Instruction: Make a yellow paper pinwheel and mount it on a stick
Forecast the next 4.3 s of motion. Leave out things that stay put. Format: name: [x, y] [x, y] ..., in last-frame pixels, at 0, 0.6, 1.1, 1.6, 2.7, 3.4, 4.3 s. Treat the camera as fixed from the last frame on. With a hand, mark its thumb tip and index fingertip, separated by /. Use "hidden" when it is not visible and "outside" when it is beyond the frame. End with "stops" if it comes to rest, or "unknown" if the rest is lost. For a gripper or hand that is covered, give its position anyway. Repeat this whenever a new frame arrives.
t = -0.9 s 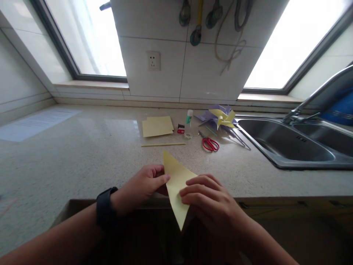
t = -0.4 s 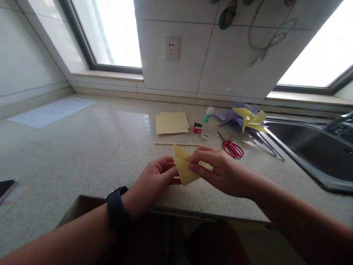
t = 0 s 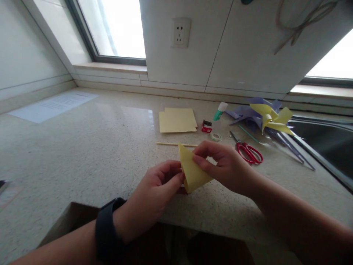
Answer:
folded yellow paper triangle: [193, 171] [198, 174] [191, 169] [191, 173] [191, 176] [192, 180] [196, 180]
left hand: [190, 172]/[194, 168] [190, 175]/[190, 166] [186, 174]/[184, 168] [187, 174]/[188, 170] [178, 170]/[178, 170] [179, 168]/[179, 169] [179, 170]/[175, 167]
right hand: [193, 159]/[193, 161] [197, 164]/[200, 155] [199, 165]/[202, 163] [204, 163]/[204, 163] [206, 167]/[212, 166] [208, 160]/[211, 167] [208, 162]/[214, 167]

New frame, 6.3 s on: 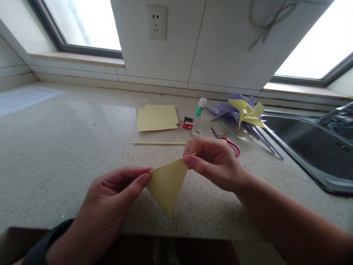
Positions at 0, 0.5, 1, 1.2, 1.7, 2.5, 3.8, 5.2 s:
folded yellow paper triangle: [168, 183] [163, 197] [164, 182] [164, 181] [166, 193] [170, 200] [187, 166] [182, 184]
left hand: [150, 175]/[147, 171] [156, 180]/[154, 182] [159, 178]/[164, 174] [157, 176]/[162, 175] [164, 181]/[166, 184] [168, 192]/[168, 202] [159, 172]/[165, 180] [165, 206]/[173, 184]
right hand: [183, 161]/[191, 168] [174, 178]/[182, 180] [177, 165]/[189, 170] [177, 165]/[189, 170] [176, 174]/[181, 177] [168, 181]/[180, 186] [185, 150]/[192, 155] [180, 169]/[186, 168]

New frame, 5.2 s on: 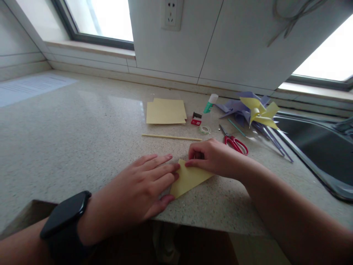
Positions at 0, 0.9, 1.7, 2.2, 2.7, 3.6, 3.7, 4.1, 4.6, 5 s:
folded yellow paper triangle: [189, 177] [187, 179] [186, 179] [187, 179] [185, 205] [189, 197] [189, 196] [190, 196] [191, 199] [188, 199]
left hand: [172, 196]/[181, 176] [172, 192]/[181, 179] [154, 210]/[166, 216] [163, 207]/[182, 186] [180, 224]/[180, 214] [172, 217]/[176, 209] [173, 218]/[176, 208] [174, 216]/[181, 200] [176, 217]/[189, 193] [176, 220]/[189, 193]
right hand: [187, 163]/[193, 163] [188, 164]/[193, 164] [187, 165]/[194, 164] [188, 166]/[193, 164] [181, 217]/[180, 181] [219, 230]/[211, 194] [219, 228]/[211, 193] [220, 227]/[211, 194] [195, 222]/[203, 185] [182, 223]/[195, 183]

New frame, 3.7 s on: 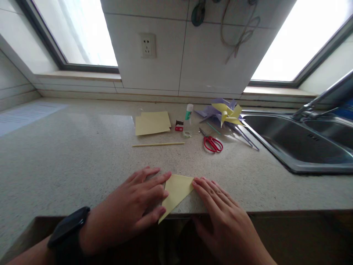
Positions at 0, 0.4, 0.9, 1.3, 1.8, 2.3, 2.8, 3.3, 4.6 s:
folded yellow paper triangle: [175, 191] [176, 190] [176, 191] [174, 193] [176, 201] [178, 217] [182, 208] [184, 205] [191, 191]
left hand: [162, 209]/[165, 202] [163, 207]/[169, 195] [165, 208]/[175, 188] [165, 211]/[175, 188] [160, 213]/[170, 200] [166, 204]/[166, 218] [165, 191]/[161, 214] [160, 181]/[160, 199] [170, 224]/[185, 203]
right hand: [203, 213]/[193, 185] [203, 212]/[193, 185] [180, 208]/[182, 177] [171, 213]/[179, 179] [193, 213]/[190, 188] [200, 219]/[196, 226] [185, 223]/[185, 228] [172, 224]/[175, 238] [193, 236]/[182, 210]

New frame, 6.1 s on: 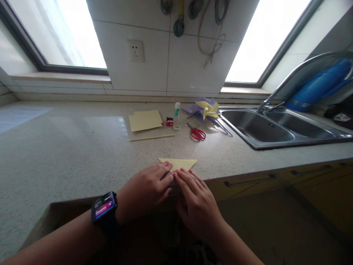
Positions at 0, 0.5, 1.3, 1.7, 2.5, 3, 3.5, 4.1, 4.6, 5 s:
folded yellow paper triangle: [178, 164] [179, 167] [179, 166] [178, 165] [178, 165] [177, 166] [188, 171] [167, 161] [159, 159] [147, 153]
left hand: [168, 188]/[175, 176] [170, 191]/[178, 179] [169, 207]/[179, 179] [170, 197]/[173, 172] [169, 187]/[164, 160] [169, 186]/[162, 157] [170, 183]/[163, 172] [162, 160]/[166, 161] [157, 156]/[159, 151] [145, 144]/[150, 141]
right hand: [184, 194]/[173, 175] [196, 181]/[188, 171] [192, 172]/[188, 161] [182, 190]/[172, 177] [180, 188]/[172, 177] [182, 186]/[174, 175] [198, 183]/[191, 178] [190, 183]/[182, 177] [195, 139]/[197, 137] [198, 134]/[200, 134]

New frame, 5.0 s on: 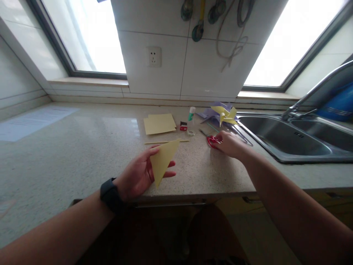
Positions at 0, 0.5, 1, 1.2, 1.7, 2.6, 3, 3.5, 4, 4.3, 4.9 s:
folded yellow paper triangle: [162, 158] [158, 152] [173, 129] [172, 129] [174, 130] [177, 133] [179, 136] [179, 134] [176, 135] stops
red-handled scissors: [211, 140] [208, 137] [213, 120] [213, 126] [207, 128] [213, 126] [216, 127] [218, 126] [218, 126] [216, 126] [211, 131]
left hand: [161, 149]/[166, 146] [156, 140]/[168, 144] [166, 116]/[184, 124] [165, 116]/[182, 126] [165, 117]/[184, 131] [172, 119]/[186, 133] [185, 133]/[187, 136] [182, 131]/[182, 141] [175, 124]/[187, 136] [170, 120]/[188, 136] [170, 120]/[187, 136]
right hand: [213, 141]/[216, 141] [210, 144]/[207, 144] [221, 119]/[213, 134] [223, 131]/[213, 142] [218, 136]/[207, 147] [225, 126]/[214, 142] [226, 128]/[214, 141] [226, 127]/[215, 142] [227, 125]/[219, 144] [227, 125]/[218, 143] [217, 134]/[215, 154]

